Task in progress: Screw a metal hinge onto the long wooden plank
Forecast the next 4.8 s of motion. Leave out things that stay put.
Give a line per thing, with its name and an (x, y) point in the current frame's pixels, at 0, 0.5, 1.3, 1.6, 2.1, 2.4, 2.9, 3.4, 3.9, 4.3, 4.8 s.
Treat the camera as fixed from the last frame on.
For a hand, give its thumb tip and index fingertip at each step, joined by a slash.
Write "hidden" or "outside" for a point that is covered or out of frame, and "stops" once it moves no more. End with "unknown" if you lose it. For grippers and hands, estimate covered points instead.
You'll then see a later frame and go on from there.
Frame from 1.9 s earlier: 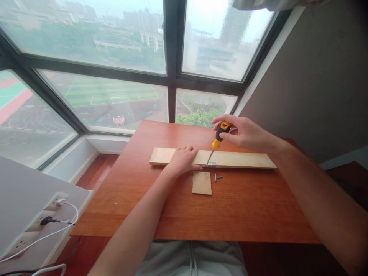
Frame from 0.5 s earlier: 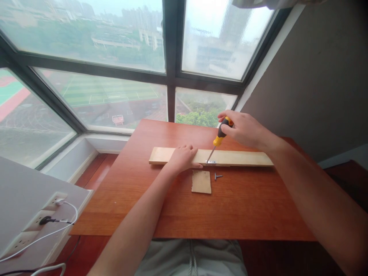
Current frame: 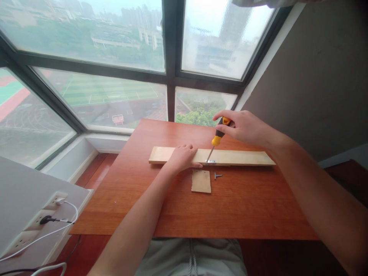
yellow and black screwdriver: (217, 140) (217, 140) (216, 140) (216, 140) (216, 140) (216, 141) (220, 137) (231, 148) (228, 163) (225, 165) (221, 165)
left hand: (204, 165)/(195, 155) (202, 168)/(196, 155) (202, 168)/(196, 154) (202, 168)/(195, 154) (200, 168)/(196, 154) (199, 169)/(196, 154) (200, 168)/(196, 153) (197, 164)/(193, 151) (198, 161)/(198, 151) (197, 191)/(194, 171) (198, 193)/(193, 173)
right hand: (218, 127)/(213, 123) (213, 125)/(218, 124) (218, 131)/(211, 123) (214, 129)/(216, 126) (212, 127)/(219, 123) (214, 130)/(216, 123) (225, 128)/(228, 126) (239, 154)/(232, 151) (220, 164)/(222, 167) (217, 168)/(216, 170) (213, 169)/(209, 165)

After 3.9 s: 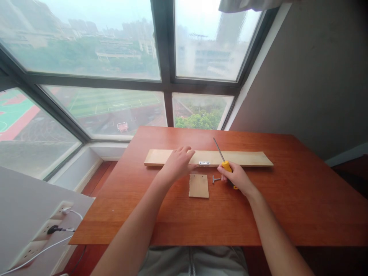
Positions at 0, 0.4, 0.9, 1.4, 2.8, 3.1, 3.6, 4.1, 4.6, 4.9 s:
yellow and black screwdriver: (226, 166) (224, 169) (220, 169) (221, 167) (219, 170) (219, 171) (219, 171) (221, 169) (219, 175) (219, 174)
small square wooden board: (199, 186) (199, 186) (198, 185) (200, 181) (199, 177) (200, 178) (202, 177) stops
small silver screw: (217, 179) (217, 179) hidden hidden hidden hidden hidden hidden hidden (213, 172)
left hand: (196, 165)/(196, 156) (196, 196)/(192, 176) (197, 198)/(191, 178) (199, 193)/(193, 173) (199, 189)/(192, 172) (199, 190)/(195, 169) (201, 189)/(196, 167) (201, 188)/(195, 170) (202, 188)/(194, 178) (202, 188)/(194, 179)
right hand: (218, 167)/(220, 171) (215, 171)/(215, 174) (211, 173)/(208, 169) (211, 171)/(209, 168) (211, 175)/(209, 169) (211, 174)/(209, 170) (211, 175)/(210, 174) (214, 172)/(212, 171) (217, 181)/(215, 179) (217, 179)/(218, 181)

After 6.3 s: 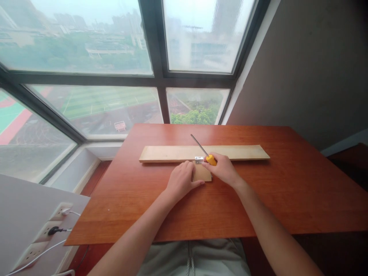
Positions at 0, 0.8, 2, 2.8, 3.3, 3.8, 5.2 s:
yellow and black screwdriver: (210, 159) (203, 159) (222, 165) (211, 156) (216, 161) (215, 163) (226, 143)
small silver screw: hidden hidden (213, 167) (203, 161) hidden hidden hidden
left hand: (202, 182)/(193, 174) (202, 184)/(194, 174) (202, 183)/(193, 174) (203, 182)/(194, 175) (203, 184)/(194, 175) (201, 173)/(194, 164) (199, 175)/(197, 165)
right hand: (204, 163)/(207, 164) (199, 164)/(203, 164) (217, 168)/(220, 171) (204, 159)/(209, 163) (208, 159)/(216, 169) (208, 168)/(212, 168) (233, 152)/(229, 143)

